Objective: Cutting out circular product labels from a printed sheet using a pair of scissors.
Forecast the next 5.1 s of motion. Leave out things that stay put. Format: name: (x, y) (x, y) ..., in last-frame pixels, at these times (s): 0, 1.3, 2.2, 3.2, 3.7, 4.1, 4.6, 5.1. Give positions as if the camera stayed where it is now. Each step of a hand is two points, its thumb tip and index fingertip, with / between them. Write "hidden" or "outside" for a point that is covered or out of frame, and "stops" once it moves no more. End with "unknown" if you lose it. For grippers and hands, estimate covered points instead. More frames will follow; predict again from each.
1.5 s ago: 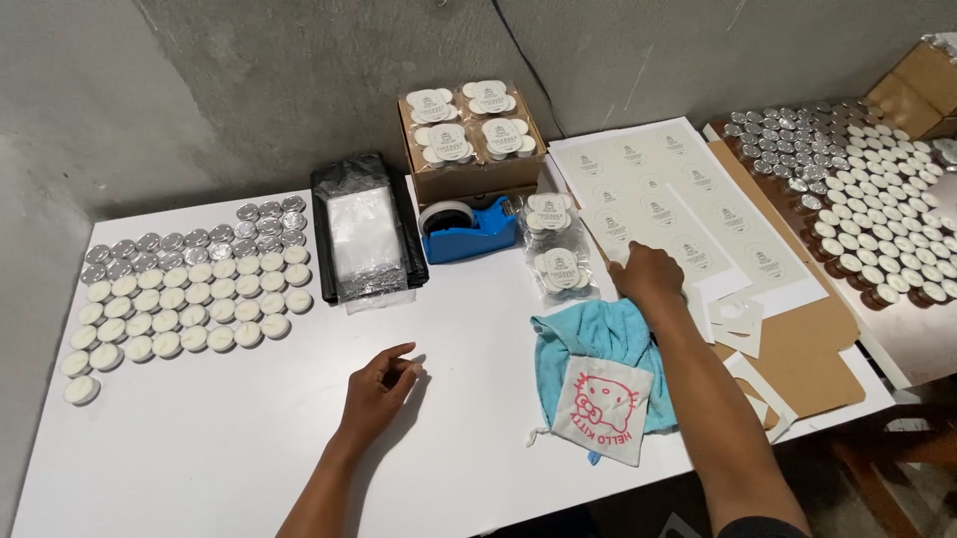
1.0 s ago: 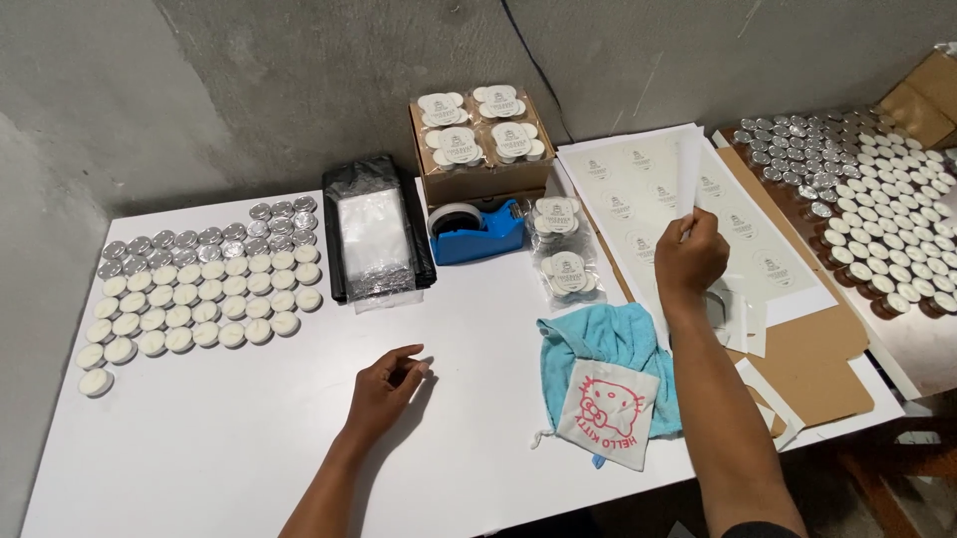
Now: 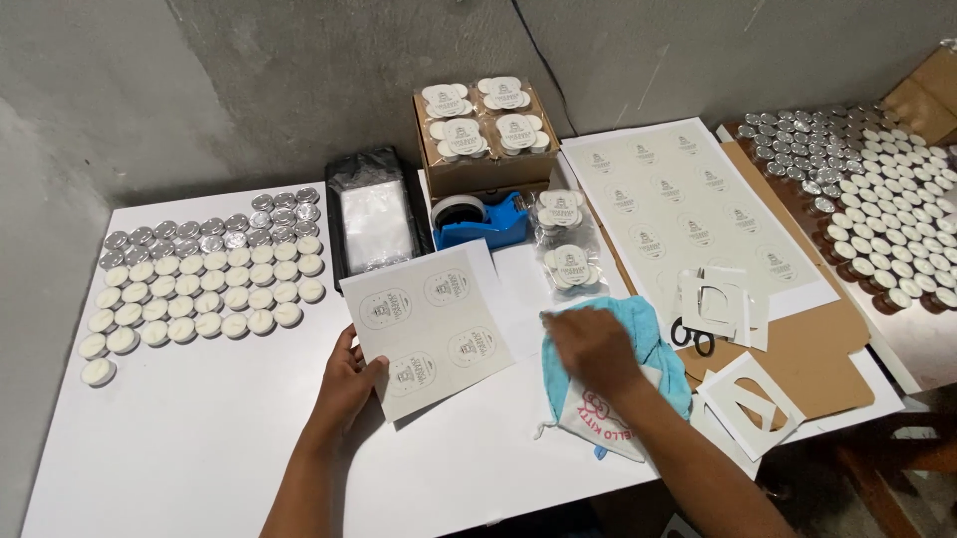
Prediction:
small printed label sheet: (426, 329) (419, 305) (384, 277) (408, 283) (410, 281) (426, 283) (432, 286) (443, 289)
black-handled scissors: (694, 330) (627, 286) (337, 373) (345, 371) (342, 368) (349, 358) (382, 359) (381, 354)
left hand: (386, 364)/(371, 321) (362, 350)/(365, 316) (346, 340)/(332, 308) (367, 344)/(356, 311) (370, 345)/(358, 312) (384, 349)/(372, 316) (387, 352)/(377, 317) (393, 357)/(385, 323)
right hand: (552, 328)/(551, 329) (664, 322)/(666, 297) (486, 408)/(472, 388) (474, 400)/(463, 378) (472, 400)/(464, 373) (475, 394)/(465, 370) (477, 395)/(475, 367) (474, 390)/(483, 373)

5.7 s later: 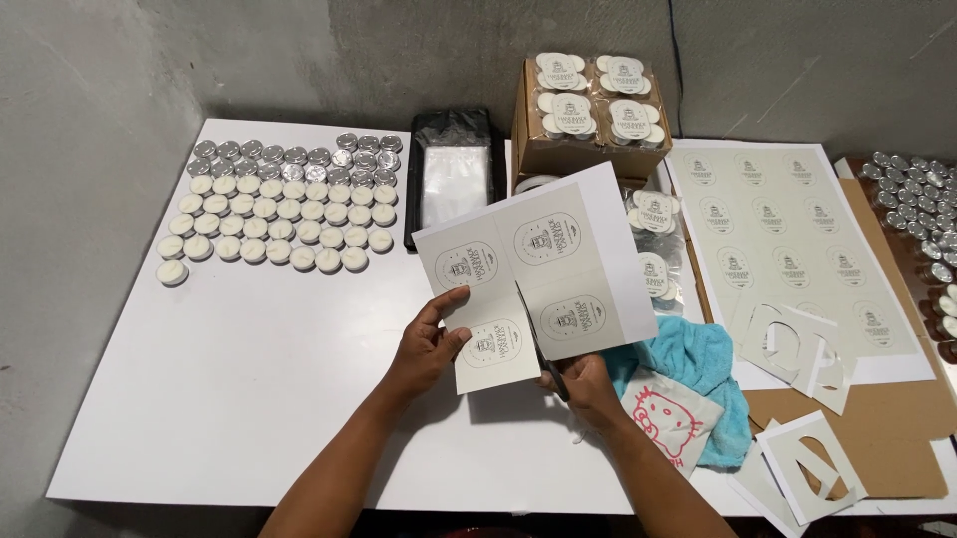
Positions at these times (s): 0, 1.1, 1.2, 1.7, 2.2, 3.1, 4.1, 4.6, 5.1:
small printed label sheet: (531, 278) (533, 280) (531, 279) (474, 262) (504, 290) (429, 254) (441, 252) stops
black-handled scissors: (540, 347) (540, 346) (539, 346) (581, 309) (607, 276) (518, 347) (517, 342) stops
left hand: (463, 331)/(462, 295) (469, 335)/(466, 296) (471, 333)/(466, 293) (451, 333)/(402, 280) (397, 308)/(391, 257) (407, 279)/(396, 270) (417, 286)/(409, 279) stops
right hand: (531, 376)/(538, 354) (536, 374)/(534, 365) (536, 374)/(537, 361) (562, 337)/(564, 314) (565, 305)/(588, 280) (522, 375)/(517, 363) (520, 368)/(510, 351) (518, 368)/(511, 349) (520, 368)/(518, 345)

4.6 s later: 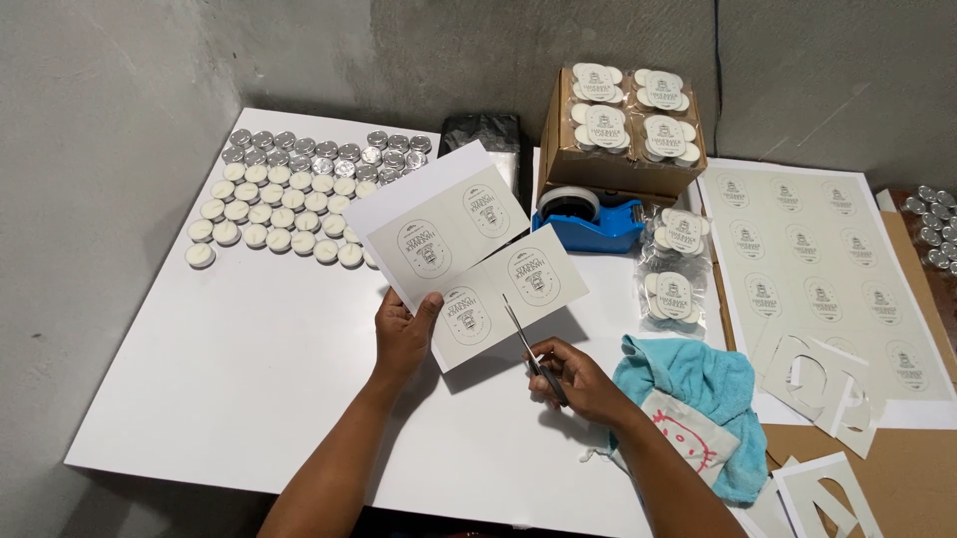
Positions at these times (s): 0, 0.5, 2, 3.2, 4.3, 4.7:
small printed label sheet: (464, 256) (460, 255) (474, 271) (484, 271) (482, 282) (485, 287)
black-handled scissors: (531, 351) (528, 351) (539, 351) (539, 347) (692, 369) (782, 324)
left hand: (437, 290)/(430, 283) (436, 291)/(428, 282) (458, 307)/(451, 295) (465, 305)/(457, 295) (447, 306)/(442, 285) (445, 314)/(445, 283)
right hand: (531, 380)/(525, 360) (532, 380)/(532, 356) (533, 378)/(536, 346) (532, 378)/(541, 334) (720, 405)/(711, 382) (789, 344)/(777, 338)

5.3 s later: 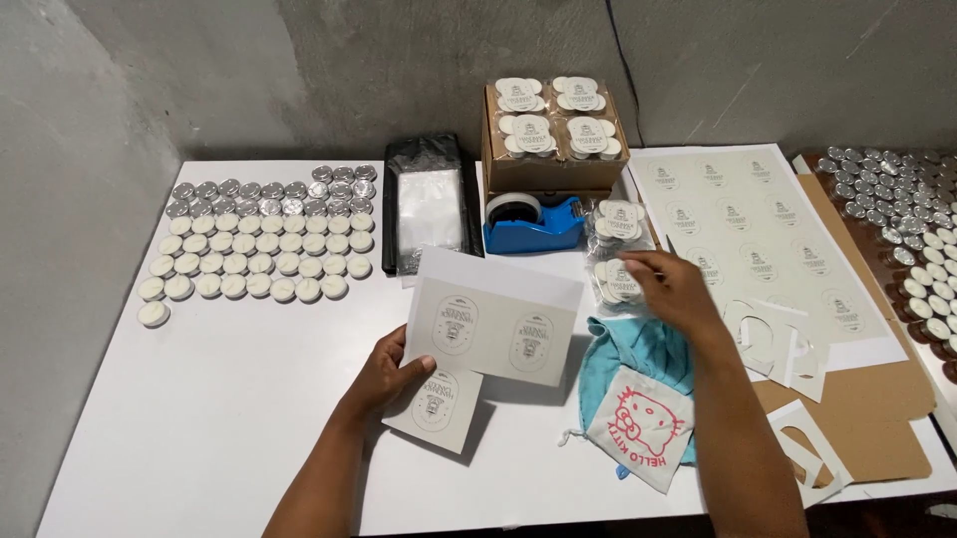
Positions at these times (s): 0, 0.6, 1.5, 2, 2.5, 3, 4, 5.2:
small printed label sheet: (486, 341) (569, 246) (719, 243) stops
black-handled scissors: (679, 266) (679, 281) (679, 299) (680, 280) (744, 269) (626, 270) (525, 332) (518, 338)
single square label piece: (494, 333) (494, 333) (505, 346) (496, 354) (474, 360) (453, 303) (462, 273) (479, 279)
left hand: (442, 365)/(442, 340) (369, 311)/(408, 308) (484, 348)/(520, 317) (495, 368)/(492, 321) (477, 359)/(460, 335) (431, 318)/(409, 276) (456, 296)/(433, 259) (475, 304)/(453, 265)
right hand: (631, 259)/(620, 255) (620, 263)/(630, 248) (695, 312)/(690, 308) (690, 294)/(698, 301) (739, 285)/(776, 320) (662, 287)/(661, 308) (524, 365)/(513, 351) (513, 363)/(504, 346)

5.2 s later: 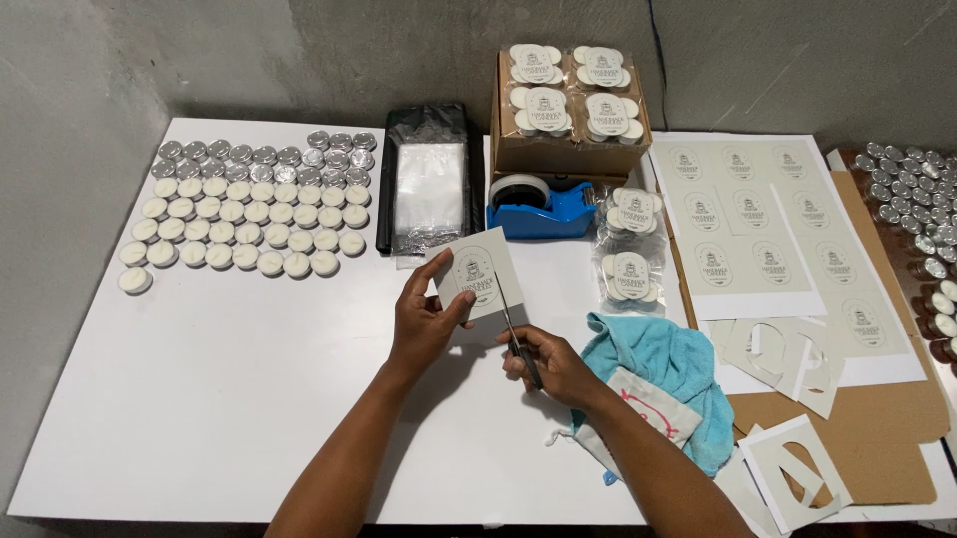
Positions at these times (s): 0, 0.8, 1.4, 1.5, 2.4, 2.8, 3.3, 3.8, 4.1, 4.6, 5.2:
black-handled scissors: (514, 335) (514, 332) (512, 331) (512, 332) (518, 326) (518, 326) (517, 325) (530, 323) stops
single square label piece: (476, 273) (474, 272) (472, 271) (471, 272) (486, 279) (486, 280) (487, 279) (500, 294) stops
left hand: (470, 297)/(449, 253) (469, 298)/(447, 255) (468, 298)/(443, 254) (468, 298)/(443, 253) (480, 308)/(459, 260) (479, 307)/(458, 259) (478, 306)/(457, 259) (496, 319)/(479, 269) (496, 320)/(478, 270) (492, 318)/(475, 268) (491, 326)/(478, 278)
right hand: (507, 361)/(499, 341) (507, 361)/(500, 342) (505, 358)/(499, 342) (505, 359)/(500, 343) (507, 353)/(503, 333) (508, 355)/(503, 335) (505, 356)/(505, 327) (515, 348)/(538, 301) (512, 349)/(536, 310) (512, 347)/(538, 311) (519, 346)/(541, 305)

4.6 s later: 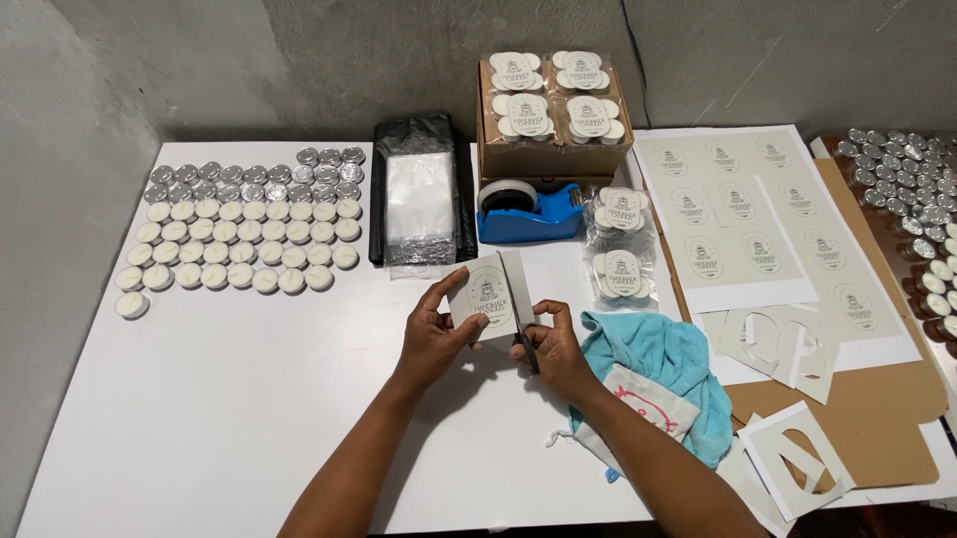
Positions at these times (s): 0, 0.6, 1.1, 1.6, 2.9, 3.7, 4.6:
right hand: (506, 350)/(530, 313) (513, 348)/(532, 307) (519, 354)/(541, 298) (522, 349)/(522, 310) (518, 346)/(518, 305) (529, 349)/(525, 313) (531, 350)/(525, 314)

